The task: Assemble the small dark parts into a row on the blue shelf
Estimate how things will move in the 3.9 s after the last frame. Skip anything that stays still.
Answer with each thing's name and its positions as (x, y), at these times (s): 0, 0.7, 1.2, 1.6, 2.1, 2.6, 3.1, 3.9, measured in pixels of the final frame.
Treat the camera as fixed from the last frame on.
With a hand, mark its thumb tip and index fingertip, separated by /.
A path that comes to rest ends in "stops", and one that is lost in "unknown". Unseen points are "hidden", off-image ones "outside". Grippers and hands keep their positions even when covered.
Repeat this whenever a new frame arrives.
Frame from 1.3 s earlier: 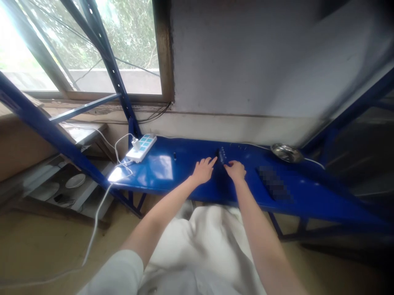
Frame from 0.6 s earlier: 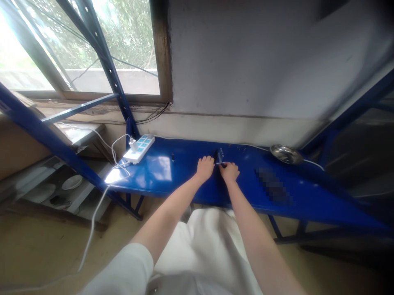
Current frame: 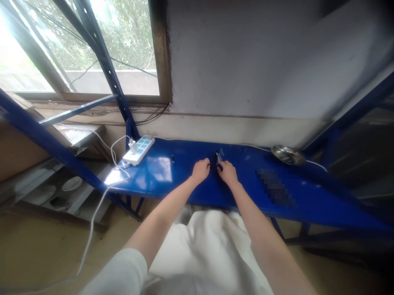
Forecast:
small clear vial with dark cap: (219, 166) (221, 167) (227, 167) (232, 167) (205, 165) (200, 165) (199, 163) (182, 163)
left hand: (208, 166)/(210, 165) (205, 169)/(207, 168) (203, 168)/(202, 168) (199, 167)/(198, 167) (193, 162)/(193, 162) (188, 161)/(188, 161) (191, 159)/(189, 160) (169, 163)/(170, 165)
right hand: (219, 167)/(218, 163) (221, 169)/(219, 169) (225, 166)/(230, 167) (232, 170)/(234, 171) (211, 170)/(210, 172) (206, 168)/(206, 170) (202, 163)/(202, 165) (182, 164)/(182, 163)

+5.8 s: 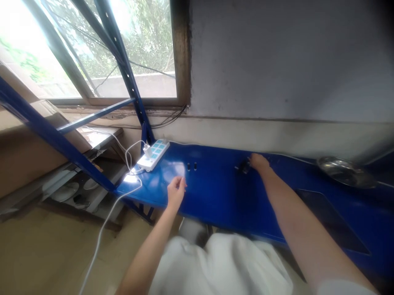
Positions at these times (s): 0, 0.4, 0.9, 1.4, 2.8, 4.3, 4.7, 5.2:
small clear vial with dark cap: hidden (262, 159) (274, 168) (276, 171) (239, 175) (213, 179) (203, 171) (200, 168)
left hand: (184, 179)/(186, 182) (187, 180)/(189, 183) (243, 179)/(247, 166) (238, 176)/(243, 174) (219, 169)/(217, 169) (189, 171)/(188, 169) (192, 173)/(189, 168) (191, 169)/(190, 169)
right hand: (249, 160)/(250, 160) (260, 163)/(263, 163) (274, 166)/(276, 168) (278, 167)/(277, 171) (243, 170)/(241, 171) (211, 177)/(214, 178) (202, 171)/(204, 173) (199, 171)/(201, 171)

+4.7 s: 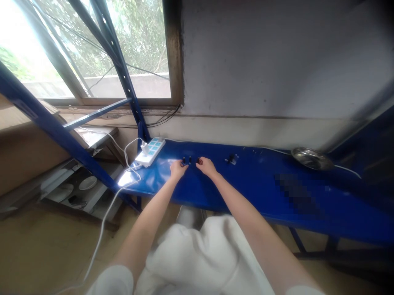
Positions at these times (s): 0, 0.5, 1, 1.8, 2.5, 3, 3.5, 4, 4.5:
small clear vial with dark cap: hidden hidden hidden (235, 165) (234, 164) (230, 161) (229, 161) (226, 163) (218, 163)
left hand: (188, 166)/(185, 162) (186, 163)/(186, 163) (186, 164)/(186, 165) (218, 172)/(223, 164) (226, 164)/(229, 162) (221, 165)/(223, 166) (213, 170)/(214, 171) (209, 170)/(209, 171) (206, 163)/(206, 164)
right hand: (196, 164)/(198, 165) (194, 164)/(195, 164) (194, 165)/(194, 164) (237, 164)/(237, 161) (235, 167)/(234, 163) (234, 165)/(233, 162) (232, 165)/(232, 162) (229, 165)/(230, 167) (223, 167)/(221, 168)

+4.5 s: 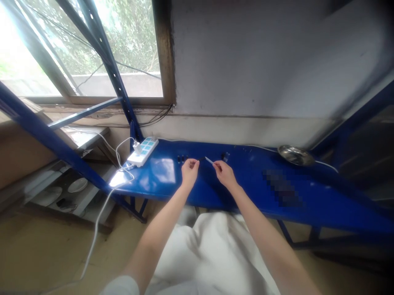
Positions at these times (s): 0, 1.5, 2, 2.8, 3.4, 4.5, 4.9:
small clear vial with dark cap: (209, 161) (206, 161) (200, 160) (194, 161) stops
left hand: (198, 162)/(197, 163) (204, 161)/(203, 152) (194, 164)/(201, 164) (191, 169)/(192, 156) (192, 168)/(192, 156) (200, 175)/(201, 178) (200, 176)/(202, 179)
right hand: (214, 165)/(212, 166) (208, 162)/(208, 163) (198, 163)/(199, 164) (191, 164)/(192, 165) (190, 163)/(192, 164) (226, 162)/(229, 160) (225, 161)/(227, 160)

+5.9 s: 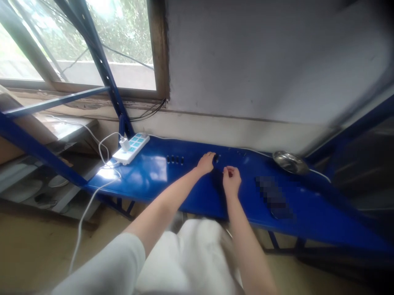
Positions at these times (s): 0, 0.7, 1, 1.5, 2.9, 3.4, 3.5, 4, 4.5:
small clear vial with dark cap: (227, 170) (227, 168) (227, 168) (227, 169) (202, 169) (199, 167) (199, 167) (198, 169) (198, 170)
left hand: (210, 162)/(217, 154) (214, 160)/(221, 152) (215, 158)/(218, 154) (229, 150)/(221, 146) (196, 168)/(195, 160) (193, 169)/(199, 162) (193, 169)/(199, 163) (197, 163)/(200, 162) (196, 166)/(200, 166)
right hand: (226, 168)/(226, 168) (225, 168)/(225, 168) (225, 168)/(225, 168) (224, 169)/(225, 169) (204, 171)/(205, 172) (204, 171)/(205, 171) (205, 171)/(205, 171) (202, 170)/(204, 170) (201, 171)/(203, 172)

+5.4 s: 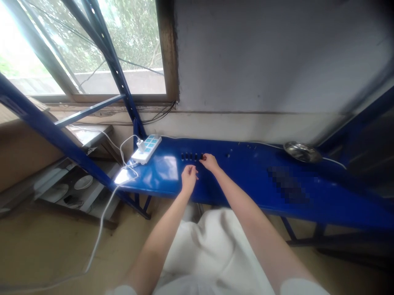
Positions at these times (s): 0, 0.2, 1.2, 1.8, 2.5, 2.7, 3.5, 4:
small dark part: (228, 154) (228, 154) (228, 154) (231, 152) (217, 160) (216, 163) (221, 161) (220, 162)
left hand: (195, 167)/(196, 169) (194, 167)/(196, 169) (205, 167)/(207, 168) (205, 168)/(208, 169) (210, 170)/(210, 157) (209, 171)/(210, 158) (208, 172)/(212, 159) (207, 173)/(214, 161)
right hand: (200, 161)/(201, 160) (200, 161)/(201, 161) (228, 153)/(233, 152) (231, 152)/(233, 154) (218, 161)/(218, 160) (216, 164)/(213, 162) (222, 161)/(218, 158) (222, 162)/(217, 159)

